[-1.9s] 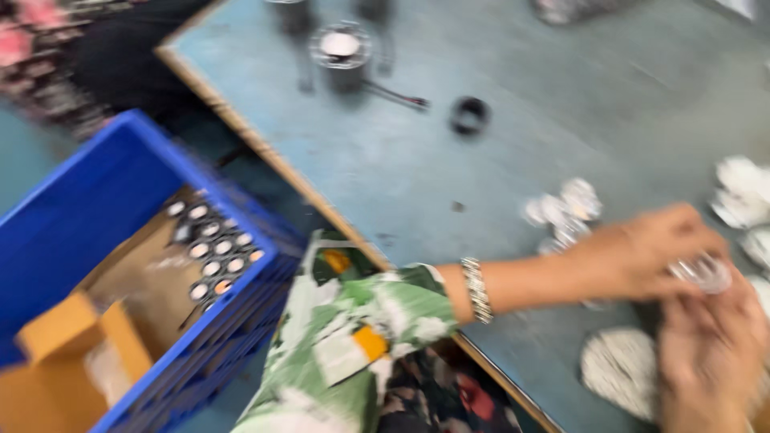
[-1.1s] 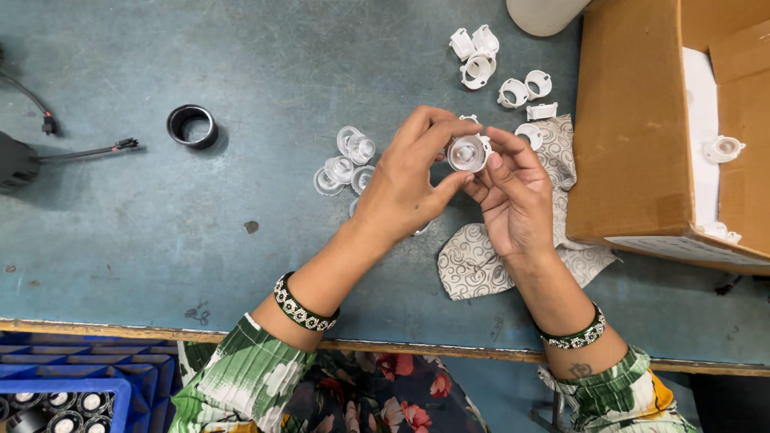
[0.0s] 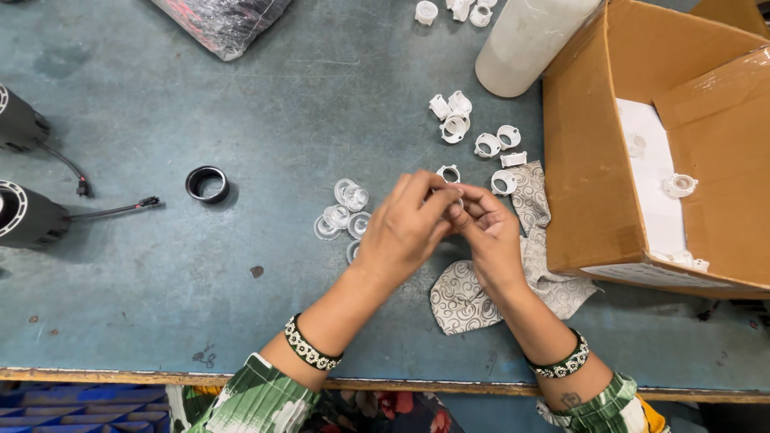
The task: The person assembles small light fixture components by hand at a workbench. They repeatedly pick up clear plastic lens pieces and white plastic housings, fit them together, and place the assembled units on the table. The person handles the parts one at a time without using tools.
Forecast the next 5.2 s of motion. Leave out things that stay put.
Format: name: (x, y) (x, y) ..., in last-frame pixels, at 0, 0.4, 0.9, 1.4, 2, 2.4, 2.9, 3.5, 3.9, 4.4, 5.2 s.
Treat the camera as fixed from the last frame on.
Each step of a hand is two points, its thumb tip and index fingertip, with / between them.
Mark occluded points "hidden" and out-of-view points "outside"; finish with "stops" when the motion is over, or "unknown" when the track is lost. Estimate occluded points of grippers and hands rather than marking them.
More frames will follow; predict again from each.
clear plastic lens: (454, 202) (462, 201) (456, 207) (442, 193) (444, 209) (448, 215) (450, 218) (512, 234) hidden hidden hidden
white plastic housing: (456, 202) (464, 196) (457, 204) (443, 193) (444, 209) (448, 215) (450, 218) (512, 234) hidden hidden hidden
clear plastic lens: (355, 197) (355, 197) (355, 197) (355, 197) (355, 197) (355, 197) (355, 197) (356, 194) (356, 191) (357, 188) (415, 177)
white plastic housing: (449, 176) (449, 176) (449, 176) (449, 176) (449, 176) (449, 176) (449, 176) (449, 176) (449, 176) (449, 177) (430, 192)
left hand: (452, 222)/(457, 192) (458, 214)/(454, 185) (457, 212)/(455, 195) (436, 194)/(435, 180) (432, 192)/(441, 196) (433, 190)/(446, 205) (435, 194)/(447, 206) (389, 160)/(378, 153) (367, 172)/(361, 155) (371, 198)/(359, 179) (412, 190)/(416, 160)
right hand: (455, 209)/(450, 187) (475, 201)/(471, 185) (473, 207)/(470, 196) (462, 212)/(464, 179) (444, 224)/(451, 205) (447, 225)/(458, 208) (453, 225)/(460, 213) (502, 243)/(533, 236) (642, 234)/(651, 225) (446, 205)/(431, 183) (433, 206)/(433, 180)

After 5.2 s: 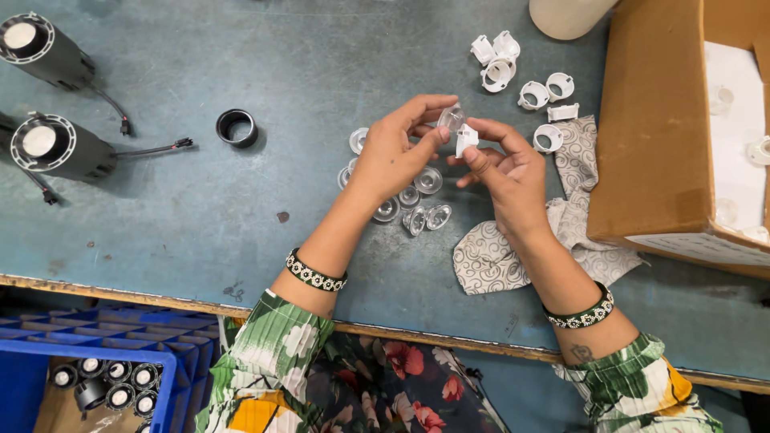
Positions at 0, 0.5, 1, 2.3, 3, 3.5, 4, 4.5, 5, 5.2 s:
clear plastic lens: (450, 120) (451, 124) (458, 132) (477, 138) (473, 143) (473, 146) (472, 148) (467, 128) (466, 135) (467, 137)
white plastic housing: (466, 141) (473, 135) (476, 133) (484, 132) (479, 141) (479, 138) (478, 140) (471, 128) (468, 135) (470, 138)
left hand: (445, 134)/(452, 100) (458, 144)/(459, 100) (464, 155)/(464, 112) (475, 146)/(472, 126) (470, 150)/(470, 127) (470, 143)/(468, 124) (466, 141)/(464, 130) (454, 123)/(459, 118) (461, 139)/(467, 118) (467, 145)/(468, 121)
right hand: (467, 153)/(470, 125) (476, 148)/(478, 118) (473, 148)/(479, 118) (487, 140)/(488, 125) (489, 138)/(485, 128) (484, 139)/(478, 125) (482, 141)/(477, 121) (488, 138)/(480, 118) (483, 141)/(479, 118) (478, 146)/(477, 121)

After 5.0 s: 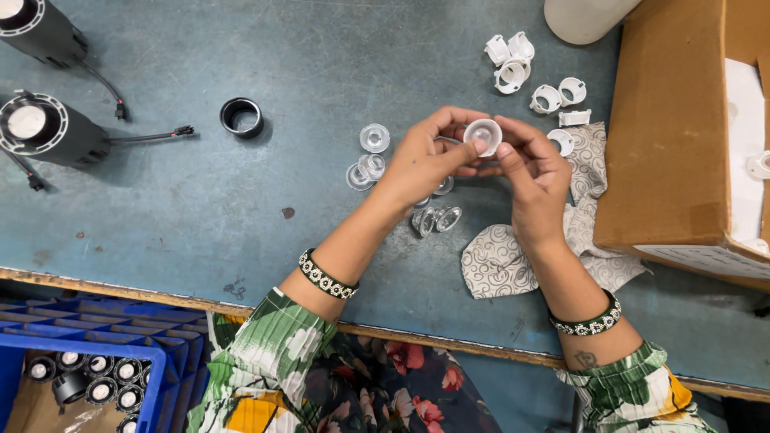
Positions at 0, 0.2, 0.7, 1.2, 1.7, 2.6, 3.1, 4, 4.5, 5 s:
clear plastic lens: (482, 137) (483, 140) (485, 152) outside hidden hidden hidden hidden hidden hidden
white plastic housing: (482, 137) (483, 140) (485, 152) outside hidden hidden hidden hidden hidden hidden
clear plastic lens: (374, 137) (374, 137) (379, 139) (383, 140) (397, 141) (405, 117) (437, 124) (450, 131) stops
white plastic housing: (511, 76) (511, 76) (511, 76) (511, 76) (502, 82) (452, 133) (465, 130) (473, 121) (469, 122) (467, 123)
white plastic housing: (497, 49) (497, 49) (497, 49) (497, 49) (493, 56) (465, 62) stops
left hand: (478, 142)/(484, 120) (484, 148)/(486, 124) (458, 113)/(441, 79) (392, 156)/(378, 118) (396, 126)/(391, 113) (406, 119)/(414, 88) (443, 137)/(443, 99) (453, 144)/(463, 104) (456, 145)/(463, 101) (458, 148)/(463, 106)
right hand: (501, 145)/(497, 120) (495, 150)/(495, 124) (499, 154)/(495, 131) outside (507, 66)/(502, 27) (459, 150)/(456, 135) (465, 137)/(470, 117) (475, 135)/(489, 107) (480, 130)/(482, 109) (479, 131)/(477, 112)

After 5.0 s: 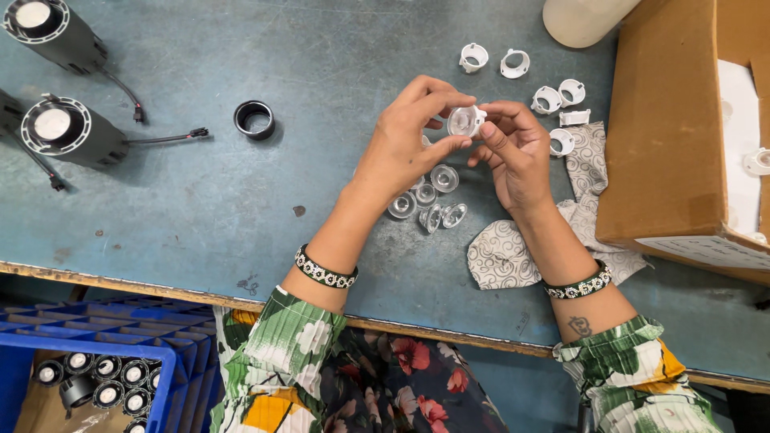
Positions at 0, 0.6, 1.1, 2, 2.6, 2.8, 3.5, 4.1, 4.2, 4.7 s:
clear plastic lens: (463, 121) (474, 131) (478, 134) (466, 117) (497, 116) (723, 110) hidden hidden hidden hidden
white plastic housing: (475, 119) (476, 129) (482, 126) (466, 117) (496, 116) (723, 112) hidden hidden hidden hidden
clear plastic lens: (444, 178) (444, 178) (444, 178) (444, 178) (444, 178) (444, 178) (444, 184) (444, 187) (447, 184) (480, 154)
white plastic housing: (424, 155) (424, 155) (424, 155) (424, 155) (424, 155) (422, 154) (484, 161) (511, 152) (507, 152) (495, 156)
left hand: (468, 141)/(473, 100) (481, 151)/(483, 108) (475, 128)/(473, 115) (452, 104)/(449, 98) (446, 103)/(433, 90) (440, 144)/(426, 108) (481, 178)/(499, 106) (438, 209)/(457, 174) (442, 199)/(461, 174) (485, 179)/(491, 133)
right hand: (487, 126)/(485, 108) (485, 123)/(481, 108) (488, 123)/(488, 114) (471, 138)/(481, 109) (488, 133)/(505, 121) (672, 147)/(693, 138) (475, 174)/(493, 138) (522, 156)/(512, 133) (520, 158)/(508, 133) (509, 163)/(493, 143)

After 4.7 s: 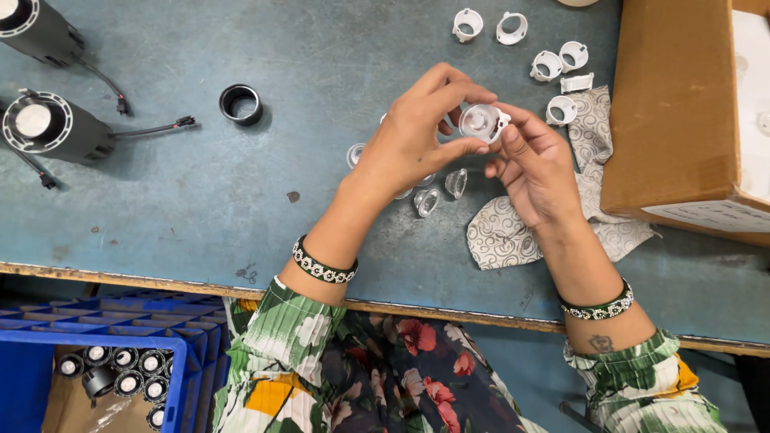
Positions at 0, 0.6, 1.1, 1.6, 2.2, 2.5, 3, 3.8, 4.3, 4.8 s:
clear plastic lens: (479, 121) (480, 126) (480, 128) (482, 130) (504, 122) (502, 129) (504, 132) (510, 124) (495, 110) (515, 115)
white plastic housing: (496, 123) (495, 124) (496, 128) (493, 131) (503, 117) (502, 123) (505, 125) (513, 124) (495, 110) (515, 117)
left hand: (486, 148)/(490, 98) (488, 150)/(491, 102) (488, 158)/(493, 103) (488, 160)/(494, 105) (500, 142)/(499, 94) (496, 131)/(498, 103) (502, 134)/(497, 116) (501, 146)/(507, 97) (474, 107)/(497, 85) (504, 148)/(500, 100)
right hand: (512, 129)/(494, 109) (505, 132)/(493, 111) (512, 127)/(494, 110) (511, 126)/(496, 114) (510, 127)/(511, 107) (513, 127)/(516, 108) (512, 128)/(514, 117) (535, 113)/(520, 109) (505, 134)/(525, 104) (517, 127)/(534, 107)

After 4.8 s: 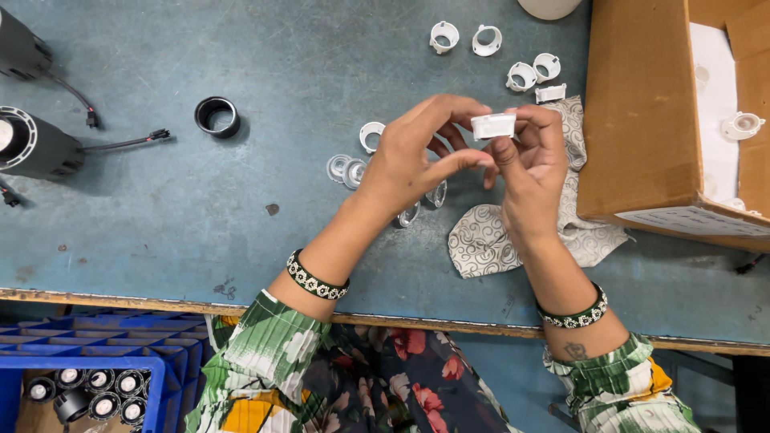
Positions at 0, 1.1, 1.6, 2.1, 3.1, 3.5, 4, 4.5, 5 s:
clear plastic lens: (493, 124) (734, 166) hidden hidden hidden hidden hidden hidden hidden
white plastic housing: (493, 126) (734, 166) hidden hidden hidden hidden hidden hidden hidden
clear plastic lens: (436, 194) (436, 194) (429, 166) (408, 116) (472, 120) (478, 133) (477, 136) (478, 145) (493, 143)
white plastic housing: (486, 41) (486, 41) (477, 63) (480, 80) (490, 128) (495, 132) (491, 136) (483, 143) (494, 134)
left hand: (484, 156)/(479, 109) (424, 195)/(442, 160) (456, 171)/(449, 149) (452, 116)/(437, 88) (467, 144)/(480, 98) (473, 162)/(491, 112) (475, 163)/(490, 115) (476, 163)/(484, 131) (481, 147)/(478, 129)
right hand: (497, 136)/(512, 117) (760, 150)/(752, 143) (505, 72)/(498, 42) unknown

